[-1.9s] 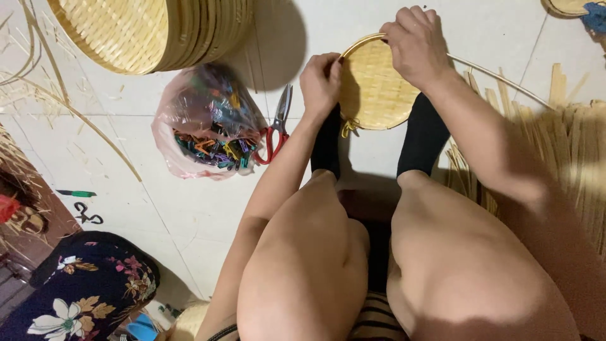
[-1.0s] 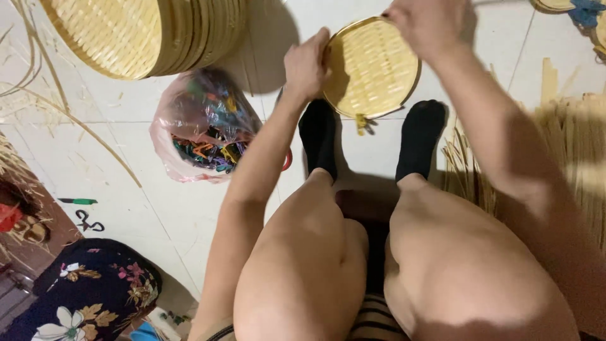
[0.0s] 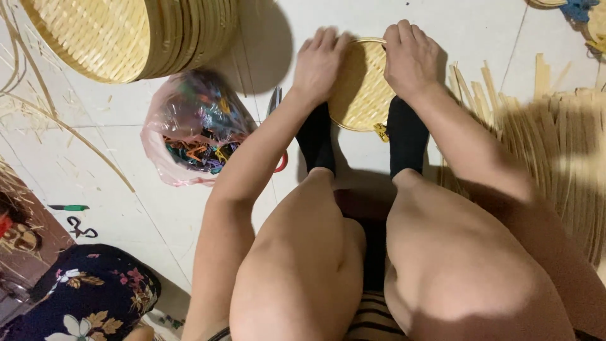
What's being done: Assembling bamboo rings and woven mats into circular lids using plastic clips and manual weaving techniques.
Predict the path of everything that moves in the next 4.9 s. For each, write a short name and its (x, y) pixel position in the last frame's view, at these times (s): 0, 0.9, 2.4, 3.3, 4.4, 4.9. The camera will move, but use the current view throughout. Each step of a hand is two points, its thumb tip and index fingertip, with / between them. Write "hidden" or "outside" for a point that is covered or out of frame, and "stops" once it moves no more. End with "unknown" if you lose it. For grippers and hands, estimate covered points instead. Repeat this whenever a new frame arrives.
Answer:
left hand: (339, 63)/(347, 32) (323, 88)/(338, 51) (323, 76)/(348, 35) (357, 45)/(348, 45) (345, 58)/(349, 42) (348, 62)/(354, 43)
right hand: (393, 48)/(391, 44) (398, 55)/(386, 36) (381, 46)/(378, 43) (379, 47)/(377, 38) (379, 47)/(378, 49) (382, 51)/(379, 51)

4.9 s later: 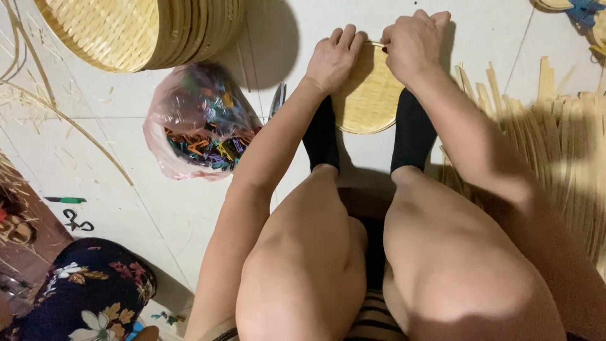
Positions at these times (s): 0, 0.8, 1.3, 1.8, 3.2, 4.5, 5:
round woven bamboo lid with yellow clip: (368, 88) (369, 89) (366, 94) outside hidden hidden hidden
round woven bamboo lid: (98, 23) (98, 23) (98, 23) (98, 23) outside (392, 52) (395, 58)
left hand: (352, 54)/(359, 34) (353, 49)/(355, 38) (346, 56)/(348, 45) (278, 202)/(276, 193) (79, 5)/outside (345, 39)/(343, 31) (344, 45)/(348, 24)
right hand: (387, 43)/(385, 43) (396, 57)/(391, 37) (388, 60)/(379, 50) unknown

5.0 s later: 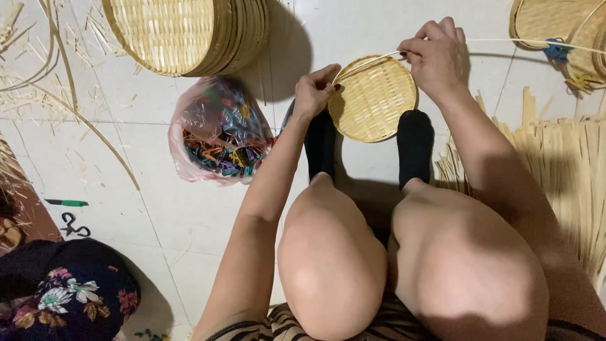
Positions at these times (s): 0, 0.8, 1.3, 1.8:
long thin bamboo strip: (454, 41) (451, 37) (427, 68) (421, 64)
right hand: (410, 50)/(404, 51) (410, 49)/(402, 50) (392, 63)/(394, 57) (388, 69)/(382, 65)

